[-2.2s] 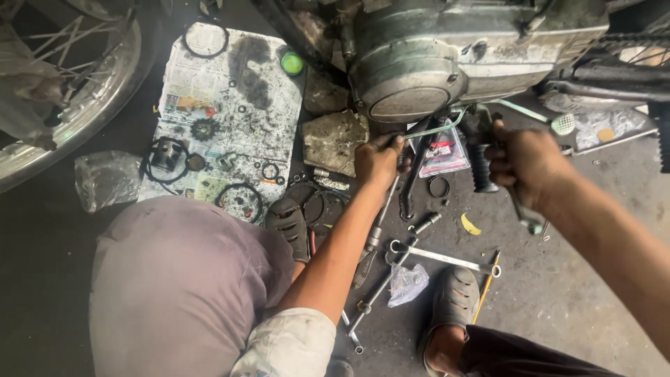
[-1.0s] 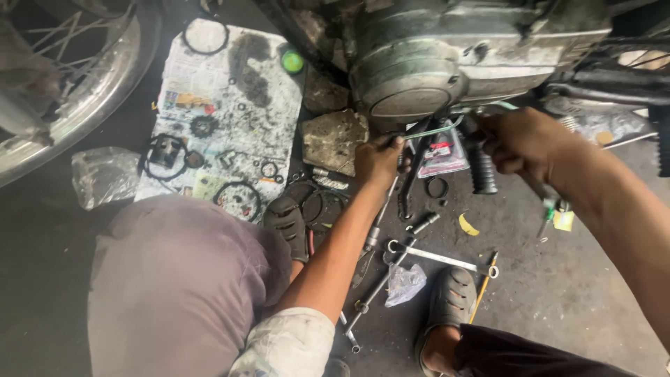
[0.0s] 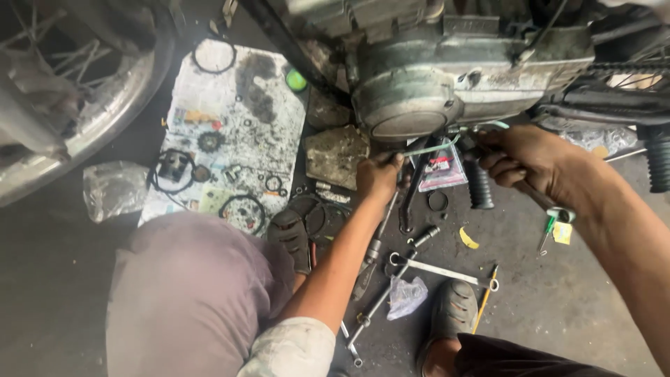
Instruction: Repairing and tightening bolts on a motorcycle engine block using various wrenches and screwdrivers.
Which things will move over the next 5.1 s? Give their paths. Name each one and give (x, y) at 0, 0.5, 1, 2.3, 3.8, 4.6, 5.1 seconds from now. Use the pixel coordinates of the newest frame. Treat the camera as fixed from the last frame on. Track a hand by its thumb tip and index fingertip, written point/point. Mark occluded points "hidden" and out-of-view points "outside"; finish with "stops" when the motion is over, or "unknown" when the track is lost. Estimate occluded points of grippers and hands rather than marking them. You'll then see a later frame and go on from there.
silver offset ring wrench: (513, 176) (487, 188) (479, 189) (497, 185) (488, 187) (508, 178) (478, 189)
right hand: (484, 136)/(477, 160) (481, 142)/(480, 165) (478, 144)/(468, 168) (486, 136)/(482, 154) (484, 140)/(477, 153) (482, 138)/(469, 158) (473, 147)/(458, 162)

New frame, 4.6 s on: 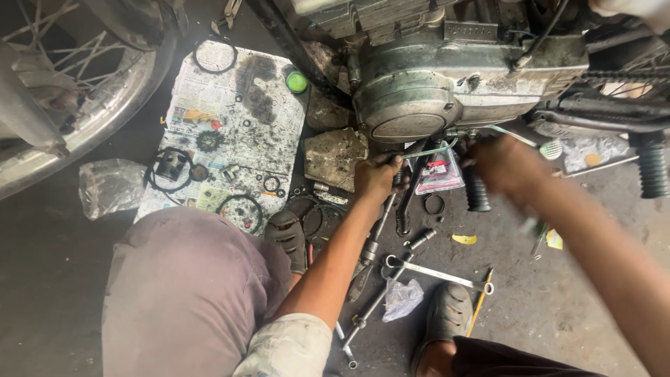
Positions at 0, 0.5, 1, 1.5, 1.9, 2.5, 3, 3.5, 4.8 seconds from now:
silver offset ring wrench: (500, 184) (471, 196) (478, 193) (504, 181) (510, 161) (503, 161) (462, 184) (457, 180) (455, 182)
right hand: (475, 145)/(462, 164) (467, 154)/(452, 168) (466, 153)/(462, 174) (477, 135)/(466, 147) (484, 122)/(470, 132) (484, 120)/(477, 127) (477, 139)/(464, 163) (472, 141)/(456, 160) (471, 144)/(458, 159)

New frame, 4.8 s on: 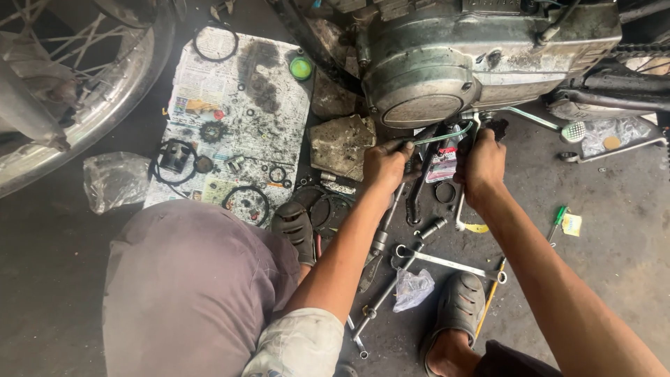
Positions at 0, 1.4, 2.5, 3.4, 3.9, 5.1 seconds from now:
silver offset ring wrench: (468, 173) (481, 187) (468, 168) (493, 177) (508, 182) (483, 166)
left hand: (413, 145)/(415, 145) (414, 148)/(417, 148) (417, 147)/(415, 147) stops
right hand: (485, 132)/(471, 148) (487, 131)/(471, 146) (477, 131)/(473, 146) (488, 132)/(493, 146) (493, 141)/(498, 155) (484, 133)/(483, 146)

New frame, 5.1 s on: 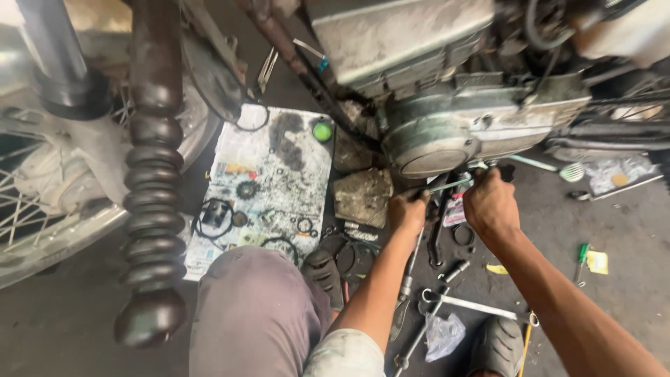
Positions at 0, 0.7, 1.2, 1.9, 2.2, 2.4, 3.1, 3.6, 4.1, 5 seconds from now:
silver offset ring wrench: (484, 204) (500, 222) (485, 216) (497, 219) (479, 214) (482, 211) (479, 203) (480, 201) (476, 206) (485, 265)
left hand: (428, 191)/(428, 191) (427, 196)/(430, 197) (428, 194)/(432, 199) (429, 196)/(432, 204) (429, 199)/(432, 205) (427, 198)/(430, 204) (426, 194)/(430, 202) (424, 191)/(428, 200) (442, 201)/(433, 173) (452, 177)/(436, 183)
right hand: (480, 176)/(482, 187) (495, 183)/(497, 189) (485, 178)/(484, 186) (488, 181)/(489, 189) (485, 176)/(480, 177) (485, 173)/(481, 176) (483, 166)/(477, 170) (474, 162)/(469, 173) (467, 173)/(463, 169) (493, 221)/(480, 226)

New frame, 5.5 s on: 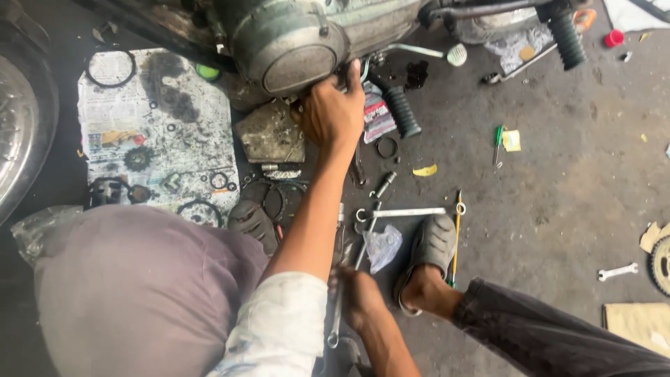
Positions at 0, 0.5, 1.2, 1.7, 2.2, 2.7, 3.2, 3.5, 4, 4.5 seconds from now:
silver offset ring wrench: (340, 298) (368, 290) (385, 226) (396, 107) (384, 106) (388, 107) (396, 57) (380, 103) (396, 74) (378, 110)
left hand: (359, 62)/(343, 83) (361, 60)/(348, 91) (363, 84)/(354, 87) (353, 76)/(344, 89) (352, 74)/(346, 91) (347, 77)/(342, 77) stops
right hand: (346, 267)/(336, 265) (371, 286)/(362, 278) (387, 240)/(386, 237) (400, 117)/(402, 116) (383, 122)/(386, 112) (388, 108)/(394, 115) (386, 62)/(405, 70) (381, 108)/(391, 124) (387, 74)/(406, 88) (372, 126)/(380, 126)

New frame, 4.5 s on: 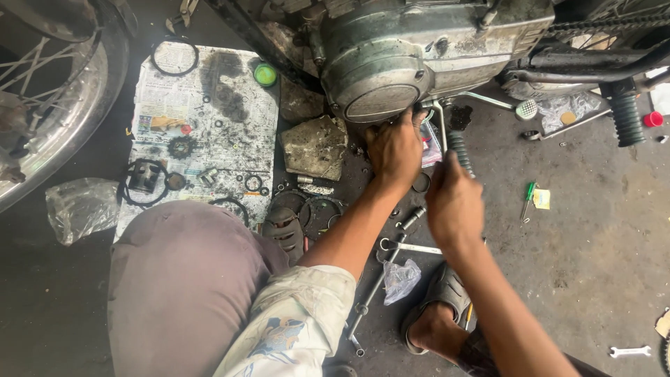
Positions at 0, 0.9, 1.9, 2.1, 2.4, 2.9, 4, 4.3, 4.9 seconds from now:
silver offset ring wrench: (446, 152) (462, 200) (400, 278) (400, 278) (400, 278) (400, 278) (396, 278) (397, 282) (466, 238)
right hand: (440, 167)/(445, 168) (447, 196)/(443, 198) (444, 103)/(439, 110) (444, 104)/(439, 107) (441, 103)/(439, 103) (439, 107)/(436, 108) (381, 293)/(380, 302) (379, 279)/(379, 286) (454, 224)/(454, 223)

